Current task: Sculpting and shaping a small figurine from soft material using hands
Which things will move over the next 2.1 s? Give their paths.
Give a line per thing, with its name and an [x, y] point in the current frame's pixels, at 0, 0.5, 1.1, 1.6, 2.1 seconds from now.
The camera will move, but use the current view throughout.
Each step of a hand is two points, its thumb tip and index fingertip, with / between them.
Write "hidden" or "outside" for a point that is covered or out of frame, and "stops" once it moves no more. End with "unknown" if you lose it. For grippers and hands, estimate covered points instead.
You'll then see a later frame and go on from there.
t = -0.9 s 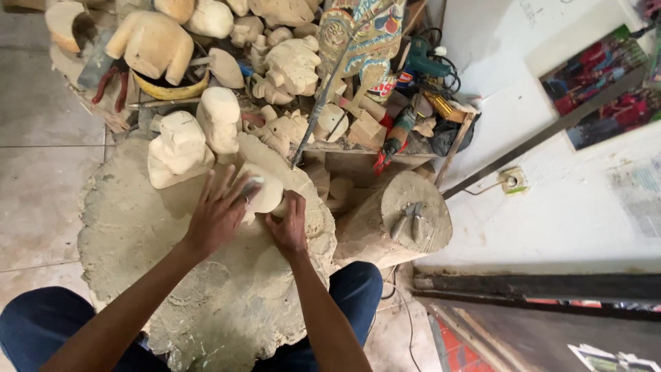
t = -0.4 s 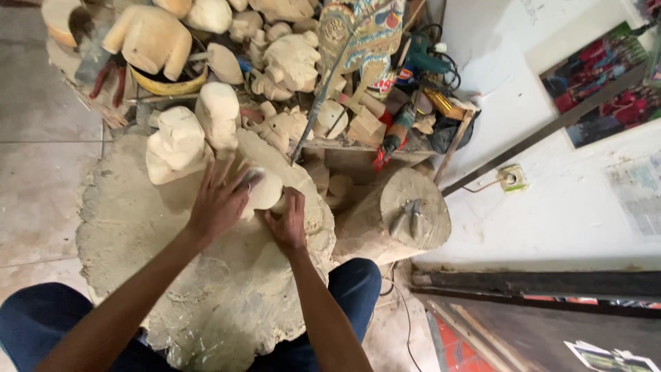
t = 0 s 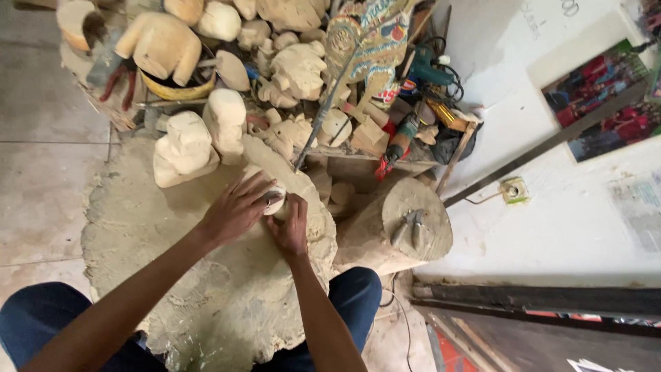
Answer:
small grey piece of sandpaper: [273, 197] [268, 180] [259, 170] [247, 184] [252, 182]
left hand: [265, 210]/[275, 201] [268, 189]/[275, 181] [260, 177]/[264, 167] [242, 197]/[254, 178] [251, 195]/[253, 185]

